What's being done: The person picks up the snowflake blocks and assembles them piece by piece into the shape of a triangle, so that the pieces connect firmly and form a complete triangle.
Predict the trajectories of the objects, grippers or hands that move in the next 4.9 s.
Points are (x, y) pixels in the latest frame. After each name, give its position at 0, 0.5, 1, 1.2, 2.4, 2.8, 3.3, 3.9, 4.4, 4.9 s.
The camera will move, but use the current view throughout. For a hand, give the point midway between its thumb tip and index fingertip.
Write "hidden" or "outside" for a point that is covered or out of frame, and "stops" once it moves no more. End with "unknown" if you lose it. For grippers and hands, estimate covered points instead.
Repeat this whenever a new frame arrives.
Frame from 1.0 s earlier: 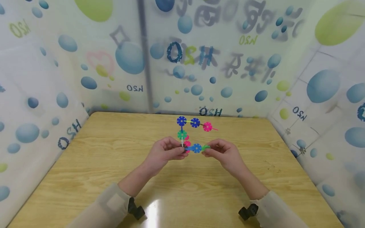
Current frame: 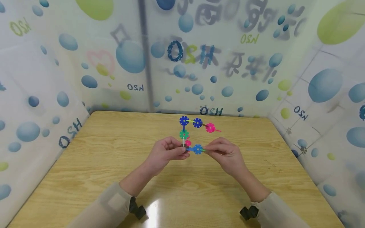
multicolored snowflake block chain: (185, 134) (186, 136) (188, 144) (189, 146) (182, 156) (178, 156) (177, 158) (178, 159) stops
light green snowflake block: (205, 150) (205, 145) (204, 141) (203, 140) (194, 143) (189, 143) (188, 144) (190, 146) (191, 146) (193, 147)
pink snowflake block: (187, 150) (187, 150) (187, 150) (187, 150) (187, 150) (187, 150) (188, 151) (197, 152) (205, 149) (201, 148)
left hand: (181, 148) (182, 143) (183, 142) (183, 141) (188, 145) (184, 144) (183, 146) (185, 148) stops
right hand: (203, 150) (201, 146) (202, 139) (202, 139) (195, 141) (189, 146) (185, 150) (195, 152) (202, 149) (201, 148)

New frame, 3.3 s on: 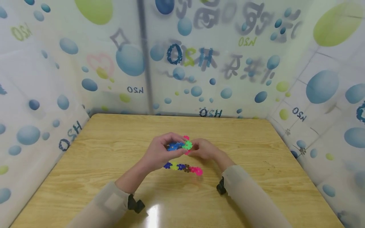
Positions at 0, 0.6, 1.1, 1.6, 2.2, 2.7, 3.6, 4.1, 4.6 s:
light green snowflake block: (187, 145) (189, 147) (190, 148) (192, 149) (192, 149) (193, 150) (191, 149) (189, 148) (188, 147)
pink snowflake block: (188, 153) (197, 154) (204, 150) (201, 149) (200, 148) (200, 148) (197, 147) stops
left hand: (183, 147) (184, 150) (185, 150) (186, 151) (188, 152) (189, 152) (186, 151) (184, 150) (183, 149)
right hand: (184, 152) (194, 154) (202, 150) (201, 149) (200, 149) (200, 150) (196, 148) (198, 144) (198, 139)

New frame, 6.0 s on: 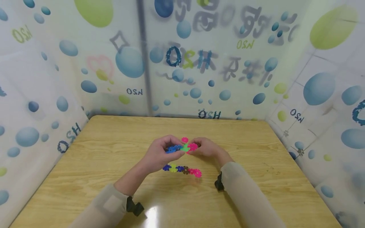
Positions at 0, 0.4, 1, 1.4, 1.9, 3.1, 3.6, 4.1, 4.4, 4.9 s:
light green snowflake block: (185, 148) (186, 149) (188, 149) (188, 149) (188, 151) (188, 151) (189, 152) (189, 150) (188, 148) (182, 137)
pink snowflake block: (193, 147) (194, 147) (195, 149) (196, 149) (196, 151) (195, 151) (196, 150) (196, 149) (196, 146) (188, 134)
pink snowflake block: hidden (193, 152) (203, 148) (205, 148) (204, 151) (202, 151) (202, 150) (204, 148) (203, 145) (195, 131)
left hand: (180, 150) (181, 150) (183, 151) (183, 152) (183, 153) (183, 153) (184, 153) (185, 151) (184, 149) (177, 138)
right hand: (185, 150) (190, 150) (201, 147) (203, 148) (201, 150) (199, 150) (198, 150) (199, 148) (201, 144) (198, 163)

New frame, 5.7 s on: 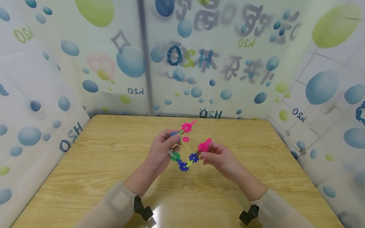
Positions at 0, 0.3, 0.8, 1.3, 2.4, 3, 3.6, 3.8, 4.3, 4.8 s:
multicolored snowflake block chain: (181, 155) (182, 155) (188, 158) (189, 163) (191, 164) (190, 164) (188, 164) (185, 163) (180, 162) (179, 162)
light green snowflake block: (182, 132) (181, 132) (188, 138) hidden (180, 152) (179, 151) hidden hidden hidden hidden
pink snowflake block: (186, 127) (185, 127) (193, 133) (181, 142) (183, 145) (182, 145) (182, 148) (178, 148) (172, 146) (171, 146)
pink snowflake block: (193, 123) (193, 121) (199, 129) (185, 139) (183, 140) (184, 141) (184, 144) (180, 144) (175, 143) (174, 143)
left hand: (176, 135) (176, 134) (182, 140) (186, 141) (187, 140) (191, 144) (191, 152) (187, 152) (181, 150) (180, 151)
right hand: (197, 151) (198, 149) (201, 144) (199, 148) (200, 147) (197, 150) (195, 154) (197, 147) (190, 139) (183, 137)

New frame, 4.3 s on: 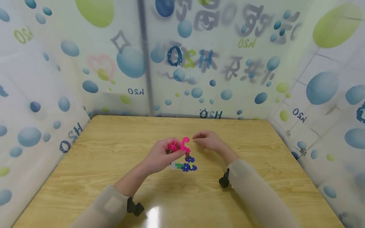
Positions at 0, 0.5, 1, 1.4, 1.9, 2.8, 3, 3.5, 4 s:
multicolored snowflake block chain: (181, 163) (180, 163) (180, 164) (181, 165) (186, 167) (190, 167) stops
pink snowflake block: (173, 147) (172, 147) (172, 149) (174, 150) (182, 151) (186, 151) stops
pink snowflake block: (175, 144) (174, 144) (174, 145) (176, 146) (185, 147) (190, 147) stops
pink snowflake block: (186, 139) (185, 139) (187, 139) (189, 142) (200, 135) (193, 141) stops
left hand: (181, 151) (181, 151) (181, 153) (183, 154) (190, 156) (196, 154) stops
right hand: (190, 139) (183, 138) (183, 140) (186, 143) (196, 134) (193, 141) (192, 140) (190, 142) (192, 140)

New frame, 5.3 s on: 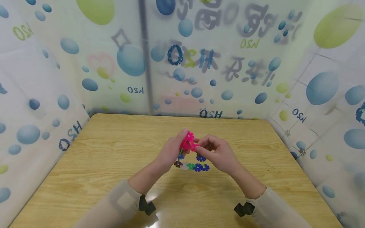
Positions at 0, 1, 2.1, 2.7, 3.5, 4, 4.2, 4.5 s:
multicolored snowflake block chain: (191, 163) (192, 163) (194, 162) (195, 163) (198, 165) (198, 166) (196, 165) (195, 166)
left hand: (185, 140) (190, 137) (193, 133) (193, 133) (190, 133) stops

